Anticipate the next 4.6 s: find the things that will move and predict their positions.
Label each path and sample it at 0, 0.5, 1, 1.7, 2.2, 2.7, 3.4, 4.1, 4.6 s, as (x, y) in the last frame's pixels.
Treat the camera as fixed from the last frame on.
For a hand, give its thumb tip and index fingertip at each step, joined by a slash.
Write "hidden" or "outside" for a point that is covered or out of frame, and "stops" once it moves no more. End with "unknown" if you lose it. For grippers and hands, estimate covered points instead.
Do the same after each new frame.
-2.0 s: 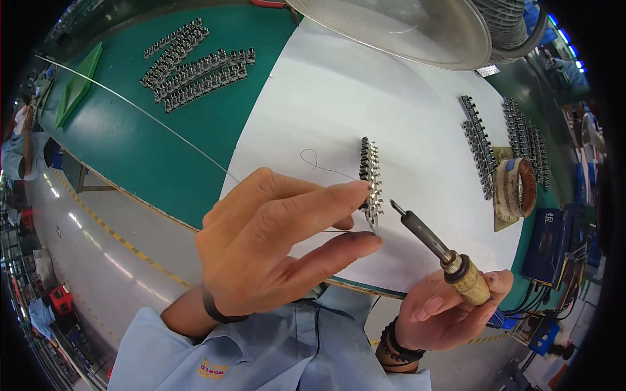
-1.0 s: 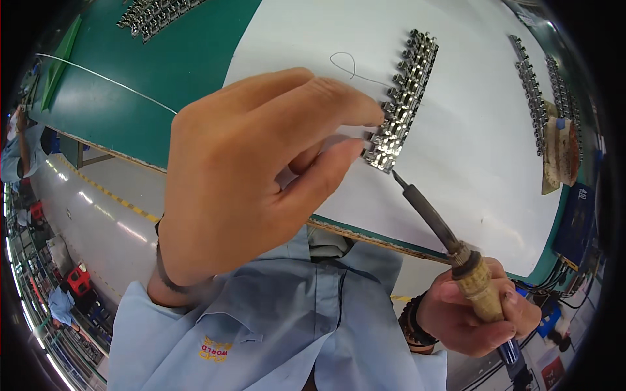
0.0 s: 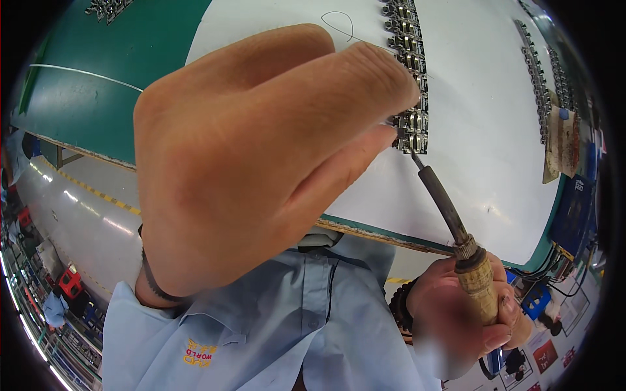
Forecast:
soldering iron with cork and blue handle: (474, 274) (472, 271) (472, 270) (552, 233) (553, 142) hidden hidden hidden hidden
long silver solder wire: (117, 82) (117, 82) (117, 82) (107, 79) (87, 85) (70, 110) (63, 67) (52, 108) (57, 99)
strip of metal connectors: (411, 64) (413, 67) (413, 70) (413, 64) (416, 52) (446, 58) (469, 79) (460, 90) (460, 88)
left hand: (349, 138)/(394, 90) (351, 135)/(401, 92) (378, 137)/(423, 81) (326, 101)/(359, 31) (310, 53)/(311, 32) (391, 14)/outside outside outside outside
right hand: (475, 298)/(514, 334) (477, 285)/(513, 336) (478, 263)/(509, 330) (529, 335)/(547, 274) (399, 154)/(482, 156) (418, 222)/(531, 264) unknown

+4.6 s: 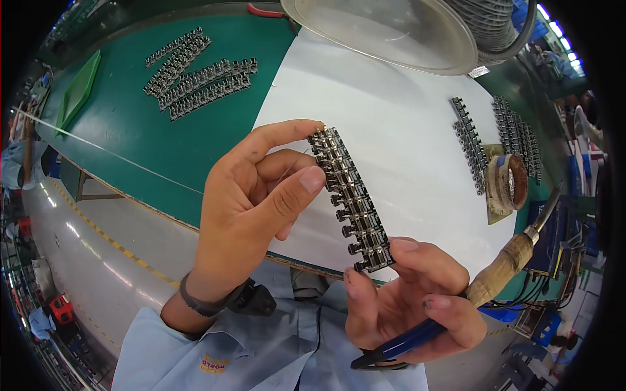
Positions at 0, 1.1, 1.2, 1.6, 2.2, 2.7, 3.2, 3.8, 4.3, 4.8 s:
soldering iron with cork and blue handle: (515, 254) (475, 246) (503, 253) (519, 119) (525, 120) (417, 174) (461, 216) (391, 228) (380, 215) (447, 213)
long silver solder wire: (174, 181) (89, 54) (78, 61) (137, 154) (155, 133) (182, 139) (214, 152) (214, 144) (247, 136) (228, 165)
strip of metal connectors: (353, 198) (220, 105) stops
strip of metal connectors: (471, 130) (471, 130) (471, 130) (468, 121) (469, 117) (370, 201) (358, 208) (364, 208) (372, 192) (372, 192)
left hand: (315, 162)/(310, 126) (170, 137)/(163, 107) (155, 116)/(137, 118) (225, 216)/(215, 227) (230, 174)/(237, 184) (287, 218)/(299, 190) (324, 207)/(327, 186) (313, 211)/(315, 194) (318, 256)/(308, 254) (340, 251)/(346, 238)
right hand: (344, 278)/(445, 288) (362, 266)/(401, 280) (406, 259)/(435, 277) (484, 160)/(489, 144) (486, 149)/(497, 143) (385, 247)/(394, 241) (384, 246)/(415, 264) (336, 275)/(362, 267) (358, 287)/(371, 269) (377, 269)/(398, 258)

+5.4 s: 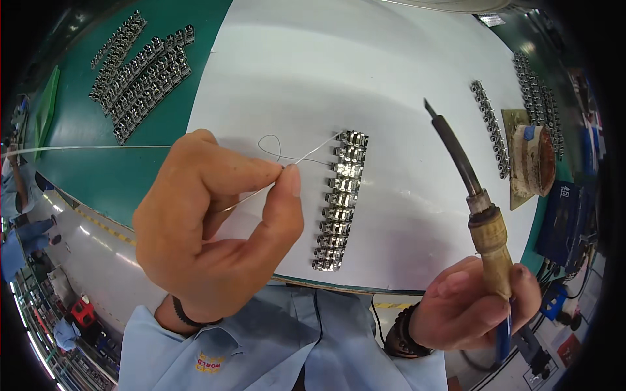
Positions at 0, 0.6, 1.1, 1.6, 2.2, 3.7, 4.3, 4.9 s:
soldering iron with cork and blue handle: (489, 236) (464, 238) (445, 220) (441, 213) (445, 217) (509, 190) (468, 190) (459, 184)
long silver solder wire: (149, 147) (162, 141) (154, 145) (161, 140) (155, 146) (163, 141) (161, 147) (165, 143)
left hand: (265, 180)/(260, 179) (274, 180)/(273, 185) (276, 182)/(279, 185) (279, 186)/(283, 188) (277, 185)/(285, 189) (279, 192)/(290, 191) (273, 194)/(289, 189) (275, 185)/(292, 183)
right hand: (500, 345)/(502, 262) (501, 303)/(511, 245) (490, 276)/(500, 233) (491, 273)/(497, 225) (479, 277)/(478, 225) (562, 211)/(543, 171) (536, 226)/(521, 189) (523, 241)/(519, 201)

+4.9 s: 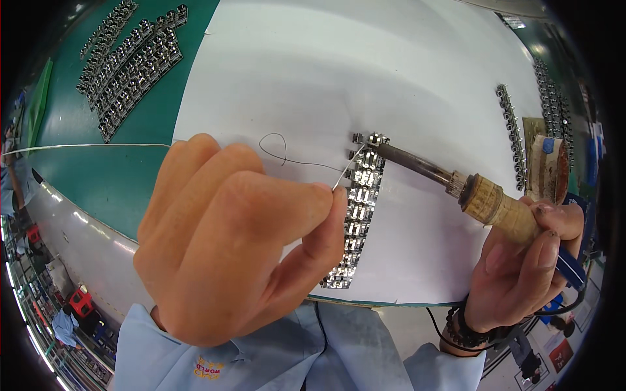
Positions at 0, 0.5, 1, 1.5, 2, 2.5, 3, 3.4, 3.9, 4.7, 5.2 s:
soldering iron with cork and blue handle: (484, 200) (488, 239) (475, 230) (470, 229) (483, 228) (476, 217) (516, 225) (517, 210) (521, 132) (510, 323) (544, 313)
long silver solder wire: (147, 145) (142, 150) (151, 142) (145, 148) (149, 141) (146, 146) (143, 153) (146, 93) hidden hidden hidden
strip of metal connectors: (359, 210) (359, 210) (359, 210) (359, 210) (359, 210) (359, 210) (359, 210) (354, 146) (342, 78) stops
left hand: (278, 192)/(301, 196) (278, 203)/(301, 210) (280, 198)/(304, 204) (285, 189)/(308, 195) (284, 194)/(307, 201) (295, 184)/(312, 192) (316, 215)/(304, 200) (320, 237)/(341, 163) (267, 188)/(281, 170) unknown
right hand: (544, 273)/(541, 225) (538, 299)/(541, 251) (535, 299)/(540, 252) (533, 296)/(538, 254) (533, 290)/(539, 250) (539, 280)/(538, 237) (562, 289)/(557, 245) (570, 265)/(563, 224) (526, 262)/(548, 225) (458, 332)/(453, 350) (504, 325)/(500, 331)

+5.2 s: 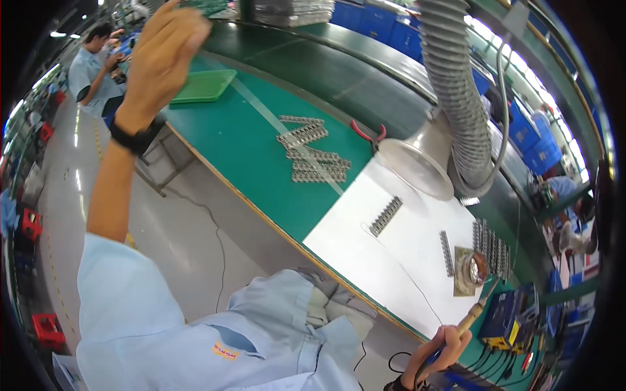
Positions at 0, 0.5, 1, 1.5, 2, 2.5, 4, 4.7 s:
soldering iron with cork and blue handle: (471, 315) (447, 287) (419, 274) (408, 278) (419, 273) (441, 238) (436, 244) (468, 267)
long silver solder wire: (293, 142) (233, 236) (299, 291) (334, 282) (384, 275) (385, 190) stops
left hand: (200, 33)/(207, 22) (171, 207)/(171, 209) (191, 269)/(202, 260) (263, 260)/(264, 255) (377, 263)/(373, 259) (375, 191)/(370, 190) (373, 193)/(361, 189) (371, 190)/(362, 188)
right hand: (448, 330)/(445, 332) (424, 305)/(428, 305) (396, 303)/(401, 295) (384, 311)/(389, 299) (393, 302)/(402, 290) (446, 258)/(452, 243) (460, 249)/(457, 250) (491, 230)/(488, 259)

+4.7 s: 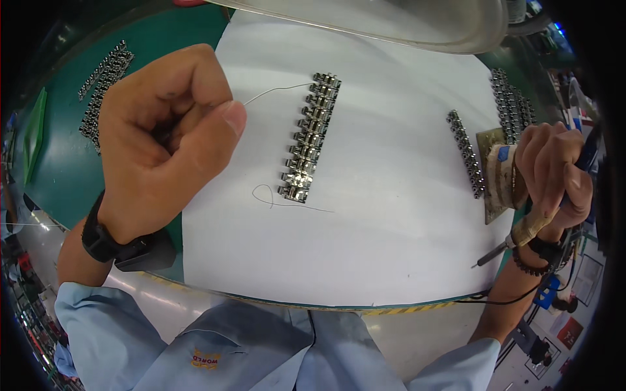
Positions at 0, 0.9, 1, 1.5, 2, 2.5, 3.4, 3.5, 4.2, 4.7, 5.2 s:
soldering iron with cork and blue handle: (524, 230) (424, 184) (417, 183) (402, 169) (393, 160) (390, 160) (432, 141) (428, 138) (413, 127) (439, 132) (419, 148)
long silver solder wire: (256, 98) (266, 112) (271, 114) (278, 112) (279, 113) (285, 113) (283, 120) (284, 120) (286, 117) (283, 116) (293, 124)
left hand: (228, 114)/(196, 132) (242, 134)/(213, 149) (249, 134)/(220, 148) (260, 134)/(231, 149) (261, 133)/(233, 151) (268, 132)/(241, 148) (261, 137)/(235, 155) (262, 138)/(236, 155) (268, 133)/(241, 149) (265, 134)/(236, 151) (273, 140)/(246, 156)
right hand: (578, 163)/(558, 210) (457, 257)/(475, 194) (453, 252)/(474, 193) (438, 226)/(454, 190) (432, 223)/(447, 185) (411, 220)/(443, 193) (501, 163)/(486, 142) (499, 161)/(483, 139) (485, 142)/(467, 124) (509, 160)/(497, 130) (472, 187)/(484, 149)

